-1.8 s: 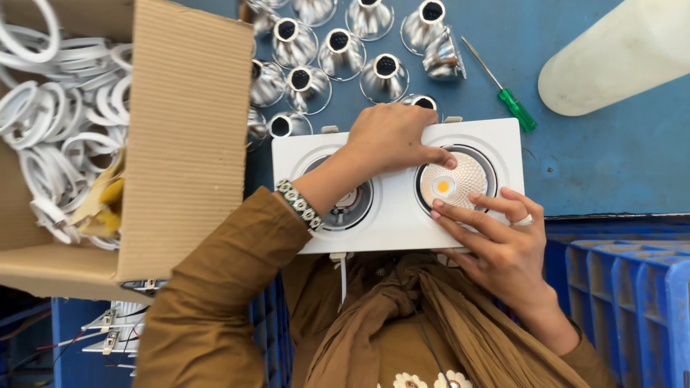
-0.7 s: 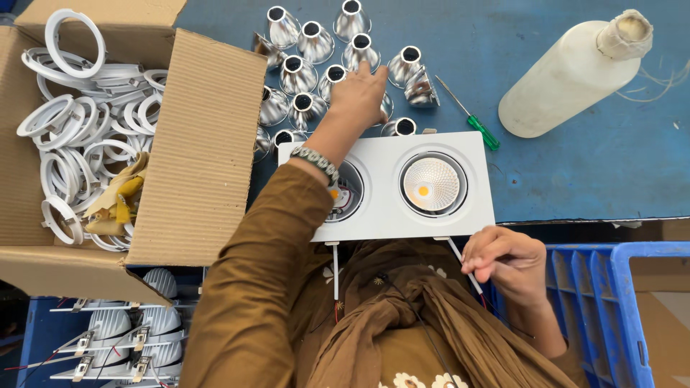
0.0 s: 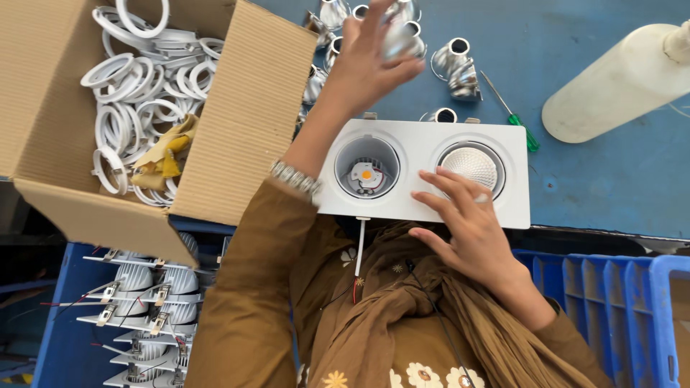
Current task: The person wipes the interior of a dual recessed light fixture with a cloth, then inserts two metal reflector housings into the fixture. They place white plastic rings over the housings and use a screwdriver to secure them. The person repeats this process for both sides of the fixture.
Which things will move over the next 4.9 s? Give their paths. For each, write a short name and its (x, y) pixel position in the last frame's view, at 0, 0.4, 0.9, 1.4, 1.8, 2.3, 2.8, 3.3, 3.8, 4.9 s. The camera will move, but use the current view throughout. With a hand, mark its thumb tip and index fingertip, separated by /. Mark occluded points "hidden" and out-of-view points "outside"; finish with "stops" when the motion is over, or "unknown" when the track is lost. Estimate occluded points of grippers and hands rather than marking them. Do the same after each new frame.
silver cone reflector: (399, 38) (351, 165) (351, 166) (354, 171) (355, 171) stops
left hand: (419, 70)/(395, 3) (350, 198)/(344, 164) (347, 194)/(345, 170) (356, 192)/(350, 153) (356, 190)/(351, 150) (357, 184)/(354, 152) (350, 154)/(323, 106) (347, 153)/(346, 134) (349, 153)/(346, 134) (353, 149)/(349, 136)
right hand: (416, 231)/(420, 195) (398, 218)/(398, 179) (373, 219)/(369, 190) (369, 219)/(378, 180) (368, 219)/(378, 181) (369, 219)/(378, 179) (369, 219)/(377, 178) (376, 223)/(367, 186) (385, 223)/(365, 186) (380, 213)/(359, 193)

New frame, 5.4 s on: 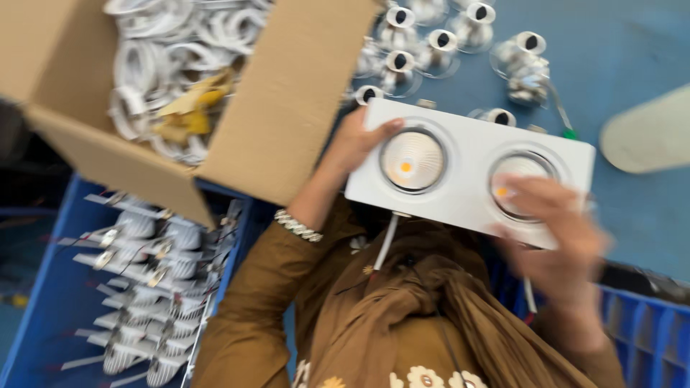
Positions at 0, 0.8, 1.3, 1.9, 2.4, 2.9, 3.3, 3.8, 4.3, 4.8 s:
white dual recessed light fixture: (469, 172) (486, 180) (475, 190) (464, 175) (495, 141) (487, 142) (491, 143) (493, 135) (479, 142) (468, 145)
silver cone reflector: (412, 160) (431, 161) (420, 175) (413, 153) (464, 97) (462, 95) (466, 98) (468, 90) (452, 95) (458, 90)
white plastic ring: hidden hidden hidden outside (457, 181) (498, 228) (475, 280) (446, 233) (406, 209) (473, 153)
left hand: (402, 122)/(404, 114) (276, 14)/(271, 13) unknown
right hand: (495, 223)/(514, 200) (573, 186)/(564, 174) (570, 193)/(562, 175) (557, 197)/(556, 175) (564, 199)/(569, 175) (552, 204)/(552, 178) (550, 203)/(550, 175) (590, 175)/(571, 161) (553, 161)/(541, 158) (524, 171)/(518, 170)

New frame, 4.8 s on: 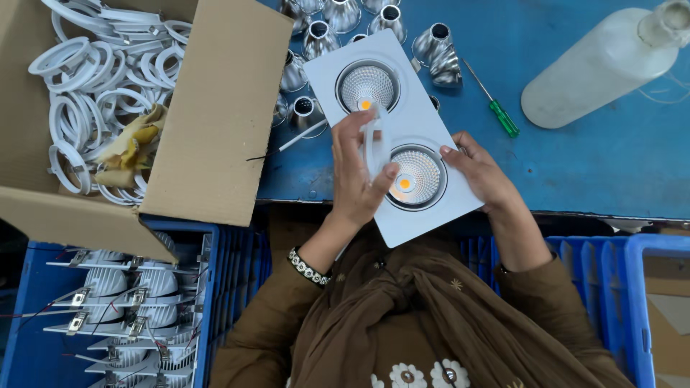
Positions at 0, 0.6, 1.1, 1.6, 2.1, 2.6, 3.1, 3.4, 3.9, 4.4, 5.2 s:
white dual recessed light fixture: (391, 136) (391, 138) (382, 137) (384, 139) (383, 138) (382, 141) (384, 142) (385, 141) (383, 142) (378, 147) (372, 141)
white plastic ring: (376, 143) (390, 148) (396, 180) (399, 183) (397, 183) hidden hidden hidden (390, 186) (385, 186) (376, 188)
left hand: (385, 161)/(362, 109) (411, 177)/(383, 115) (421, 228)/(386, 144) (425, 233)/(388, 148) (424, 228)/(390, 146) (451, 188)/(407, 112) (455, 177)/(415, 114) (448, 187)/(414, 125) (354, 173)/(354, 157) (346, 175)/(351, 161) (335, 179)/(341, 161)
right hand: (445, 148)/(441, 148) (446, 152)/(427, 155) (437, 160)/(415, 160) (436, 162)/(413, 161) (436, 165)/(413, 162) (449, 165)/(416, 154) (467, 160)/(424, 155) (456, 160)/(418, 155) (431, 165)/(414, 159) (342, 214)/(357, 124) (490, 129)/(465, 100)

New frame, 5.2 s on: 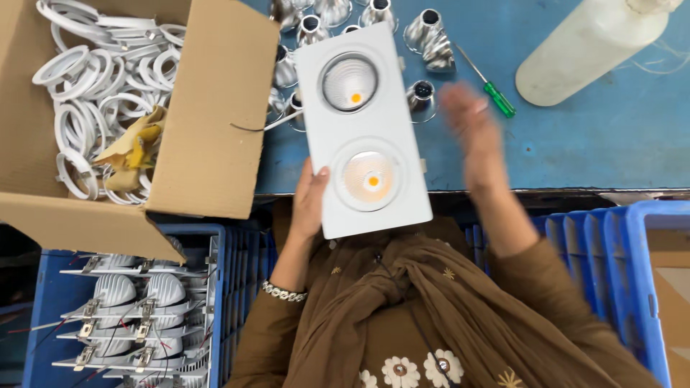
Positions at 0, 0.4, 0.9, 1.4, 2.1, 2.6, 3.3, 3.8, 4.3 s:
white dual recessed light fixture: (361, 129) (354, 131) (360, 133) (360, 135) (366, 140) (358, 140) (346, 142) (379, 122) (392, 122)
silver cone reflector: (349, 83) (347, 87) (348, 86) (352, 89) (357, 92) (347, 95) (342, 97) (361, 78) (372, 77)
white plastic ring: (368, 176) (357, 180) (366, 181) (365, 184) (365, 191) (356, 191) (344, 191) (391, 163) (411, 163)
left hand: (326, 168)/(332, 151) (316, 173)/(325, 156) (359, 180)/(298, 133) (368, 176)/(337, 140) (329, 153)/(314, 126) (322, 158)/(310, 135) (304, 162)/(297, 143) (344, 146)/(338, 125) (399, 166)/(366, 121)
right hand: (471, 108)/(449, 83) (394, 168)/(384, 139) (400, 179)/(396, 141) (383, 182)/(395, 148) (337, 224)/(349, 129) (309, 236)/(314, 114) (395, 180)/(385, 153) (424, 162)/(414, 126) (426, 162)/(431, 122)

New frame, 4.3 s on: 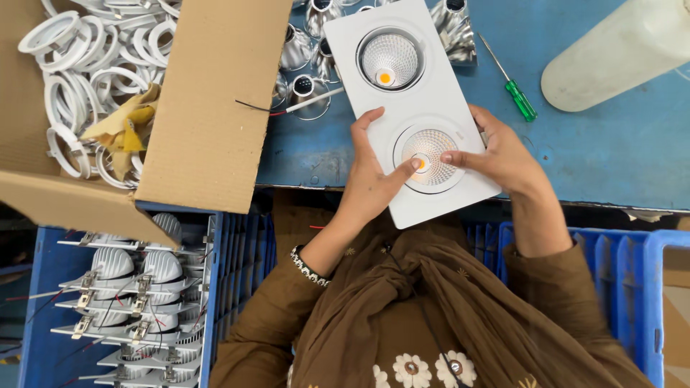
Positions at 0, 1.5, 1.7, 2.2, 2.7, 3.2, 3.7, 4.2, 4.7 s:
white dual recessed light fixture: (410, 111) (420, 109) (420, 110) (419, 106) (415, 106) (396, 113) (367, 123) (367, 122) (412, 112)
silver cone reflector: (390, 59) (398, 57) (399, 57) (398, 54) (395, 53) (380, 63) (355, 71) (356, 71) (401, 57)
white plastic ring: (428, 157) (443, 153) (443, 155) (442, 152) (437, 152) (412, 161) (376, 172) (376, 173) (426, 160)
left hand: (416, 161)/(382, 110) (414, 174)/(436, 163) (417, 174)/(432, 164) (412, 176)/(422, 167) (398, 174)/(426, 156) (389, 161)/(370, 130) (347, 171)/(344, 143) (348, 171)/(345, 146) (393, 155)/(378, 127)
right hand: (445, 157)/(451, 111) (463, 117)/(458, 94) (463, 116)/(457, 94) (447, 175)/(463, 78) (431, 132)/(453, 72) (446, 126)/(450, 89) (411, 150)/(399, 131) (419, 152)/(422, 111) (444, 169)/(480, 67)

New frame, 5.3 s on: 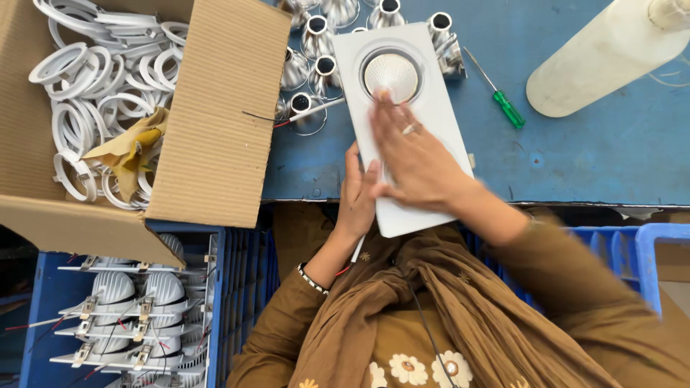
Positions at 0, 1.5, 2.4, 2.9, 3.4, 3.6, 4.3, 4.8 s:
white dual recessed light fixture: (404, 127) (385, 129) (417, 132) (406, 130) stops
silver cone reflector: (390, 78) (367, 84) (399, 85) (387, 84) (390, 84) (390, 85) (393, 86) (395, 88)
white plastic ring: hidden (400, 174) (437, 175) (427, 171) (428, 173) (429, 174) stops
left hand: (376, 161)/(369, 138) (365, 176)/(355, 157) (410, 179)/(388, 152) (400, 185)/(377, 151) (436, 238)/(443, 177) (429, 213)/(440, 176) (433, 195)/(450, 172) (435, 196)/(446, 160)
right hand: (366, 192)/(376, 87) (447, 153)/(424, 138) (438, 169)/(460, 148) (440, 145)/(453, 128) (455, 150)/(449, 131) (457, 152)/(451, 134) (466, 149)/(451, 135) (458, 156)/(452, 133)

